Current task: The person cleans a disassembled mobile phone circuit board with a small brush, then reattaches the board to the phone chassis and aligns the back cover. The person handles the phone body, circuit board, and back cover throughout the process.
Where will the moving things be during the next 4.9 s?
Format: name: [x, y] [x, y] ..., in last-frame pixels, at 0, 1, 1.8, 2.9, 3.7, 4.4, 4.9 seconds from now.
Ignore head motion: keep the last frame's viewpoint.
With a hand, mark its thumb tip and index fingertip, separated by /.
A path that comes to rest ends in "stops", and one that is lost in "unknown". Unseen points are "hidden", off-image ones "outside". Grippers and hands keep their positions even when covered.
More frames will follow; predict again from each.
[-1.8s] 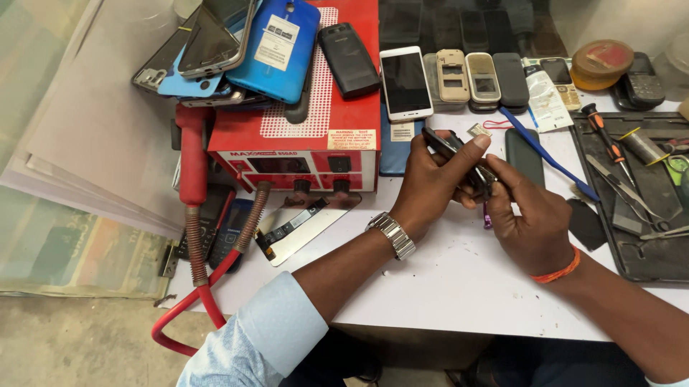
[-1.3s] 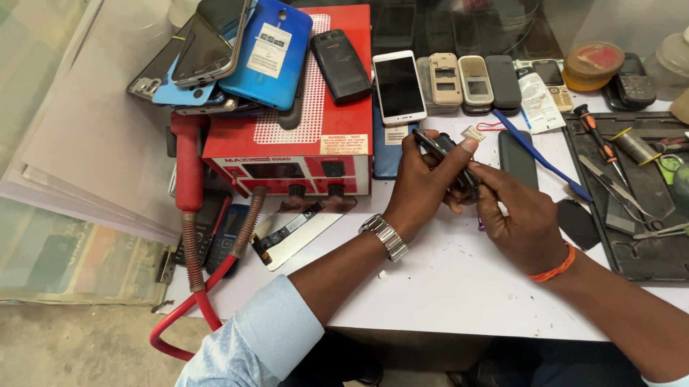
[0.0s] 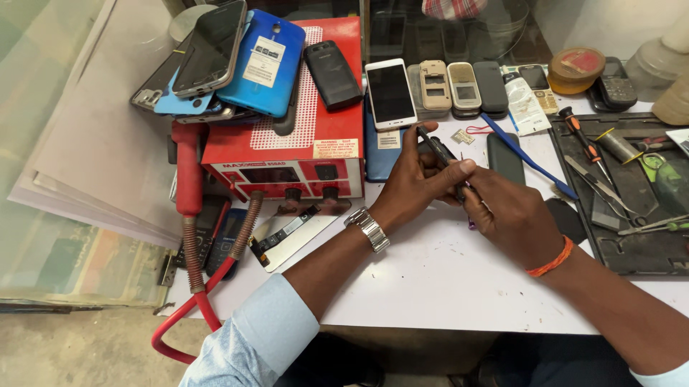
teal phone circuit board: [441, 161] [470, 143] [444, 147] [430, 156] [432, 162] [428, 160] [426, 161]
black phone front housing with keypad: [438, 163] [433, 162] [413, 142] [400, 136] [405, 139] [399, 139] [395, 139]
blue toothbrush: [527, 159] [527, 159] [527, 159] [545, 135] [520, 138] [529, 133] [522, 139]
left hand: [466, 164]/[433, 123] [437, 171]/[433, 120] [433, 126]/[456, 125] [413, 131]/[457, 134] [414, 133]/[456, 140] [412, 131]/[452, 138] [406, 135]/[445, 135]
right hand: [466, 193]/[465, 169] [497, 155]/[490, 133] [529, 128]/[529, 116] [506, 147]/[520, 144] [485, 145]/[482, 142] [496, 136]/[495, 132] [490, 146]/[485, 142]

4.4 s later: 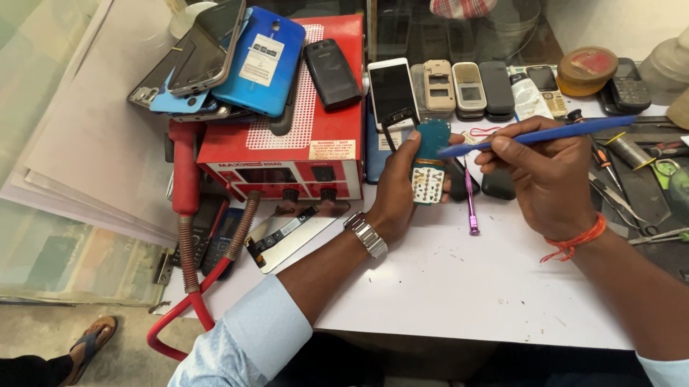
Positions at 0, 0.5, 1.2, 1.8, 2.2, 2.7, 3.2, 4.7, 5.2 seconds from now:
blue toothbrush: [535, 137] [528, 142] [521, 144] [516, 152] [511, 152] [531, 147] [517, 153] [504, 155] [491, 166]
left hand: [415, 132]/[456, 140] [409, 136]/[448, 137] [413, 135]/[458, 143] [399, 131]/[443, 133] [401, 131]/[448, 131] [410, 130]/[456, 151] [405, 132]/[465, 148] [391, 127]/[454, 141] [386, 128]/[457, 143]
right hand: [501, 139]/[499, 134] [494, 148]/[489, 144] [492, 147]/[488, 145] [475, 153]/[479, 150] [475, 154]/[479, 149] [488, 143]/[492, 145] [476, 152]/[478, 150] [477, 154]/[473, 151] [463, 169]/[459, 164]

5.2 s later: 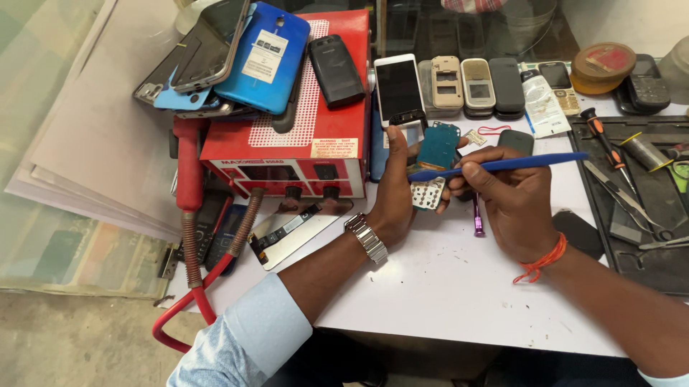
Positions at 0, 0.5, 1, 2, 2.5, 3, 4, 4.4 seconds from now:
teal phone circuit board: [434, 166] [437, 167] [449, 173] [466, 173] [433, 159] [433, 161] [438, 164] [444, 169]
black phone front housing with keypad: [407, 139] [414, 139] [427, 145] [445, 164] [431, 202] [429, 204] stops
blue toothbrush: [498, 166] [508, 157] [519, 157] [530, 155] [543, 157] [516, 159] [542, 142] [520, 151]
left hand: [391, 126]/[465, 142] [398, 130]/[457, 152] [440, 144]/[456, 159] [462, 158]/[460, 151] [420, 132]/[458, 142] [393, 125]/[453, 151] [405, 131]/[462, 162] [412, 133]/[464, 170]
right hand: [469, 168]/[465, 164] [486, 155]/[479, 155] [486, 135]/[481, 157] [488, 141]/[489, 163] [560, 114]/[502, 154] [491, 147]/[478, 149] [522, 130]/[518, 125] [487, 147]/[483, 142]

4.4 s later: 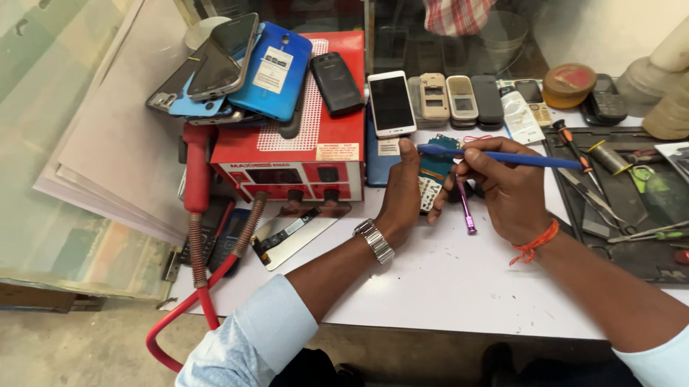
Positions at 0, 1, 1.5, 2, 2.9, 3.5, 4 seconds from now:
teal phone circuit board: [434, 174] [428, 170] [427, 171] [431, 168] [429, 163] [417, 161] [424, 168]
blue toothbrush: [502, 157] [501, 171] [497, 172] [529, 166] [530, 167] [502, 172] [497, 176]
left hand: [404, 141]/[452, 175] [389, 135]/[442, 157] [393, 138]/[442, 160] [433, 179]/[446, 150] [432, 167]/[443, 148] [387, 132]/[447, 147] [392, 137]/[457, 145]
right hand: [472, 154]/[468, 150] [474, 169]/[470, 166] [472, 170]/[468, 169] [502, 153]/[497, 149] [502, 154]/[496, 152] [472, 166]/[465, 163] [466, 170]/[459, 168]

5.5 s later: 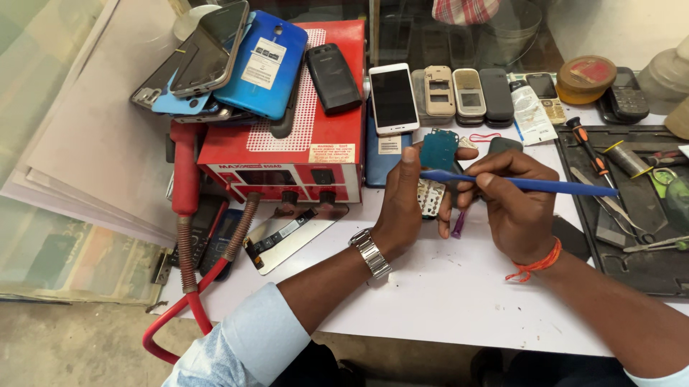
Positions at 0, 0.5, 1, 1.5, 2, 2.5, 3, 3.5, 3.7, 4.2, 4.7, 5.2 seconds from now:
teal phone circuit board: [435, 171] [416, 160] [425, 167] [424, 167] [420, 163] [417, 159] [405, 151] [401, 149] [400, 150] [408, 153] [404, 157] [429, 162]
black phone front housing with keypad: [428, 216] [422, 209] [424, 213] [428, 212] [430, 211] [437, 207] [434, 195] stops
blue toothbrush: [517, 184] [553, 183] [502, 193] [500, 202] [479, 218] [567, 176] [509, 127] [529, 143] [528, 151] [509, 151] [511, 158] [511, 158]
left hand: [405, 144]/[469, 153] [385, 134]/[455, 137] [395, 141]/[440, 146] [392, 138]/[458, 150] [391, 139]/[447, 145] [419, 147]/[432, 148] [402, 135]/[422, 145] [421, 145]/[416, 149] [413, 146]/[417, 136] [404, 132]/[429, 149] [386, 132]/[420, 143] [423, 141]/[444, 137]
right hand: [485, 179]/[475, 173] [509, 166]/[494, 170] [471, 173]/[462, 144] [461, 185]/[444, 166] [434, 201]/[422, 175] [492, 158]/[488, 139] [494, 150]/[517, 152] [521, 167]/[549, 177] [520, 171]/[548, 182] [495, 165]/[520, 147] [462, 197]/[484, 191] [440, 191]/[447, 181]

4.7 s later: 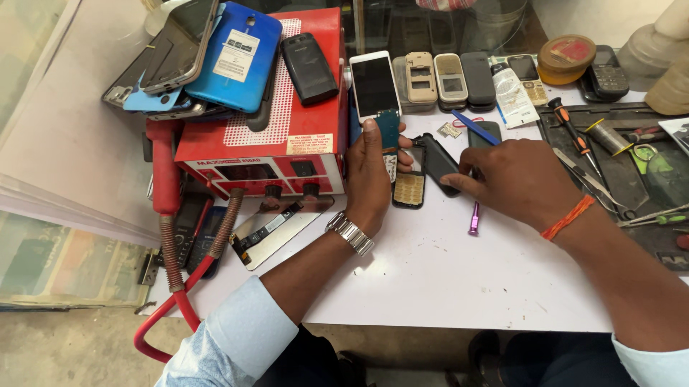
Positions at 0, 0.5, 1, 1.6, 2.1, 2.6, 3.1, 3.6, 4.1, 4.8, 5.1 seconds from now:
teal phone circuit board: [389, 146] [415, 150] [430, 149] [439, 154] [435, 153] [440, 156] [441, 156] [442, 155] [443, 132] stops
black phone front housing with keypad: [410, 177] [410, 177] [408, 185] [411, 185] [413, 188] [414, 186] [418, 182] [420, 177] [413, 163] [419, 190] [420, 191]
left hand: [369, 122]/[405, 131] [406, 129]/[427, 124] [411, 156]/[402, 125] [408, 160]/[397, 137] [406, 167]/[394, 167] [410, 164]/[396, 161] [410, 167]/[402, 152] [415, 159]/[400, 163] [411, 140]/[411, 113] [428, 155]/[437, 155] [428, 156]/[432, 165]
right hand: [449, 184]/[471, 177] [426, 179]/[433, 168] [439, 166]/[443, 177] [450, 167]/[454, 177] [446, 168]/[451, 179] [450, 170]/[459, 182] [451, 169]/[460, 181] [452, 169]/[460, 180] [456, 151]/[449, 154] stops

